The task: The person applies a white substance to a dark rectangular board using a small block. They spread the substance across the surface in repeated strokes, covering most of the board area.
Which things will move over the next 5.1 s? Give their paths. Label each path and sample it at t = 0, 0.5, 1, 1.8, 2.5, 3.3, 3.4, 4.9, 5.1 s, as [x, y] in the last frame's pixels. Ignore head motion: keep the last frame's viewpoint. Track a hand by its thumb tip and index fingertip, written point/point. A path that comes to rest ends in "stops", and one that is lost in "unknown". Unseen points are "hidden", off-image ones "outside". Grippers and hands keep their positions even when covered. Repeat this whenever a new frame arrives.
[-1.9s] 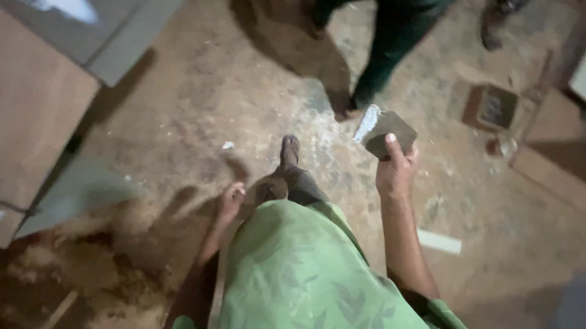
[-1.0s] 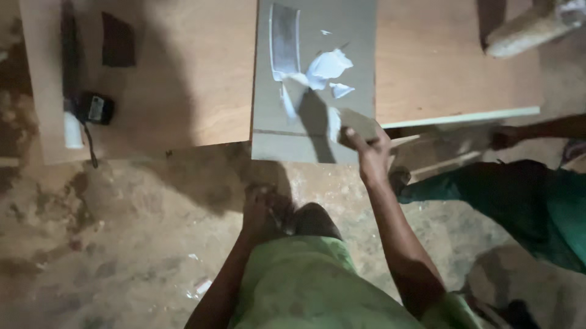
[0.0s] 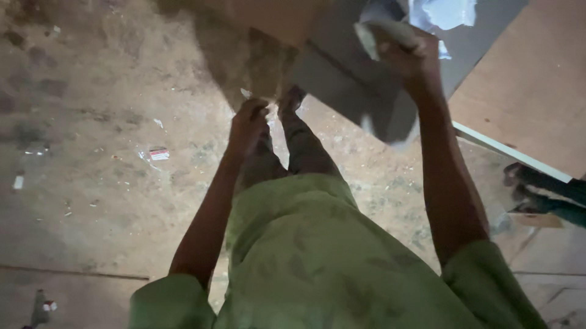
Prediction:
small flat glue spreader: [385, 38] [394, 52] [403, 46] [418, 36] [351, 39] outside outside outside outside
dark grey rectangular board: [412, 46] [412, 46] [412, 46] [412, 46] outside outside outside outside outside
left hand: [264, 112]/[266, 104] [201, 162]/[198, 157] [188, 167]/[191, 161] [254, 121]/[256, 123] [306, 97]/[305, 102] [295, 79]/[281, 70] [295, 81]/[280, 68] [332, 125]/[333, 126] [332, 119]/[337, 122]
right hand: [389, 42]/[382, 24] [397, 75]/[405, 62] unknown

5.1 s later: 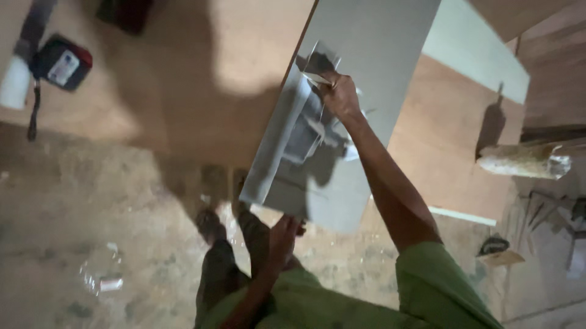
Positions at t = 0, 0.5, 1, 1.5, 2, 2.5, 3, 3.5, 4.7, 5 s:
small flat glue spreader: [317, 80] [255, 221] [341, 78] [294, 167] [350, 119] [372, 95] [322, 191] [355, 107] [359, 168] [377, 116]
dark grey rectangular board: [348, 87] [340, 109] [354, 88] [346, 116] [354, 101] [358, 98] [345, 128] [354, 110] [351, 122] [363, 118]
left hand: [297, 219]/[302, 220] [301, 225]/[303, 223] [267, 223]/[271, 215] [242, 203]/[244, 202] [242, 209]/[245, 205] [241, 207]/[247, 212] [245, 202]/[250, 205] [243, 206]/[248, 209] [252, 213]/[256, 218] [274, 217]/[274, 210]
right hand: [321, 86]/[317, 77] [270, 219]/[264, 211] [344, 88]/[342, 76] [304, 175]/[293, 165] [355, 131]/[349, 119] [374, 107]/[368, 93] [334, 193]/[324, 182] [367, 127]/[361, 111] [367, 177]/[363, 167] [379, 126]/[378, 118]

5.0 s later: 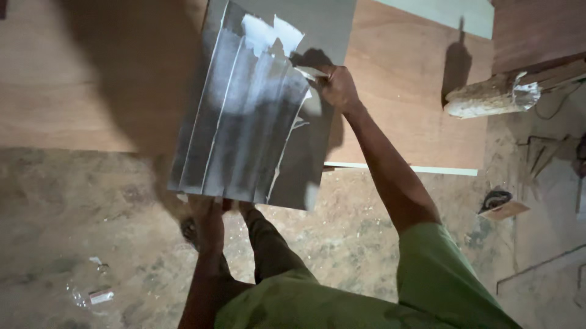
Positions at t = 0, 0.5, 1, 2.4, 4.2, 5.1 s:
small flat glue spreader: [311, 74] [266, 214] [307, 56] [356, 108] [354, 130] [342, 132]
dark grey rectangular board: [270, 73] [264, 91] [276, 66] [284, 68] [281, 92] [267, 96]
left hand: [218, 201]/[221, 194] [222, 195]/[230, 196] [229, 206]/[240, 204] [248, 208]/[256, 209] [235, 188]/[239, 191] [228, 187]/[234, 188]
right hand: [315, 85]/[313, 77] [282, 211]/[274, 205] [312, 77]/[305, 59] [370, 118]/[354, 106] [356, 138]/[353, 132] [346, 138]/[344, 131]

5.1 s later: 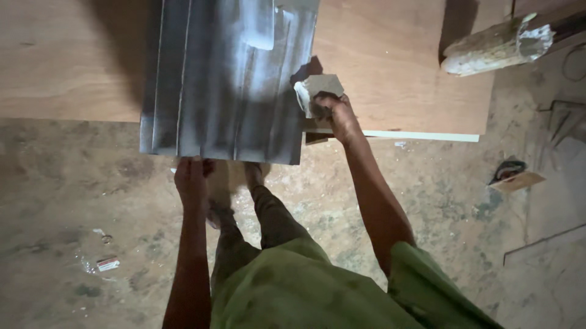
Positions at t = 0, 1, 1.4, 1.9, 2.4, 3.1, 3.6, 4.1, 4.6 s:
small flat glue spreader: [318, 93] [302, 11] [295, 129] [314, 37] [291, 2] [264, 44] [291, 177] [305, 30] [300, 39]
dark grey rectangular board: [231, 55] [232, 6] [228, 54] [233, 22] [226, 20] [236, 23] [225, 50] [227, 16] [232, 48]
right hand: [321, 99]/[320, 92] [311, 17]/[305, 8] [306, 123]/[297, 121] [326, 54]/[318, 45] [324, 31]/[310, 13] [281, 42]/[262, 38] [305, 164]/[291, 165] [319, 55]/[309, 34] [307, 44]/[295, 33]

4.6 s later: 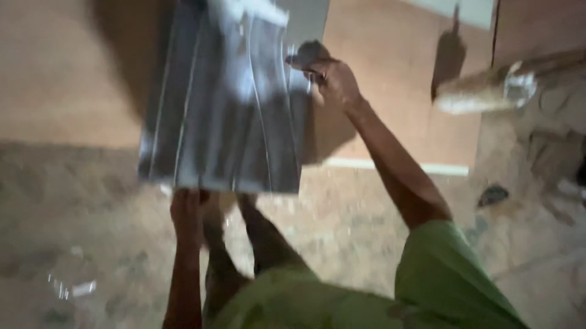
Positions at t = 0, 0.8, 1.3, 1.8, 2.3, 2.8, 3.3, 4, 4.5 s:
small flat glue spreader: [305, 66] [307, 66] [288, 114] [298, 129] [307, 55] [299, 190] [283, 36] [274, 106] [248, 81]
dark grey rectangular board: [236, 69] [234, 46] [231, 80] [234, 47] [235, 45] [233, 44] [238, 38] [236, 44] [238, 59]
left hand: [192, 181]/[197, 183] [190, 178]/[197, 187] [192, 176]/[199, 180] [192, 175]/[199, 180] [191, 175]/[198, 179] [191, 179]/[200, 179] [193, 180]/[201, 180] [180, 185]/[189, 180] [181, 180]/[179, 178]
right hand: [312, 71]/[301, 60] [316, 80]/[308, 67] [293, 118]/[284, 105] [308, 137]/[302, 135] [317, 65]/[306, 59] [303, 187]/[295, 185] [291, 49]/[283, 36] [283, 118]/[270, 104] [263, 90]/[244, 80]

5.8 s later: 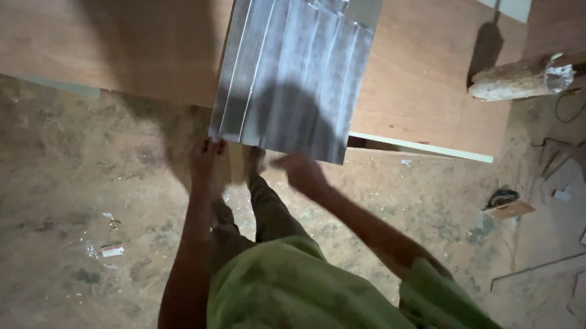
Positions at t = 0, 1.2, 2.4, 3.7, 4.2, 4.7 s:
small flat glue spreader: [277, 164] [309, 136] [266, 84] outside outside [224, 47]
dark grey rectangular board: [300, 55] [301, 30] [304, 9] outside outside outside
left hand: [217, 141]/[221, 145] [216, 137]/[217, 143] [210, 135]/[207, 133] [203, 134]/[205, 128] [201, 129]/[201, 123] [199, 127]/[200, 124]
right hand: [288, 162]/[275, 158] [308, 142]/[299, 139] [276, 94]/[268, 83] [269, 9]/outside outside [242, 57]/[227, 45]

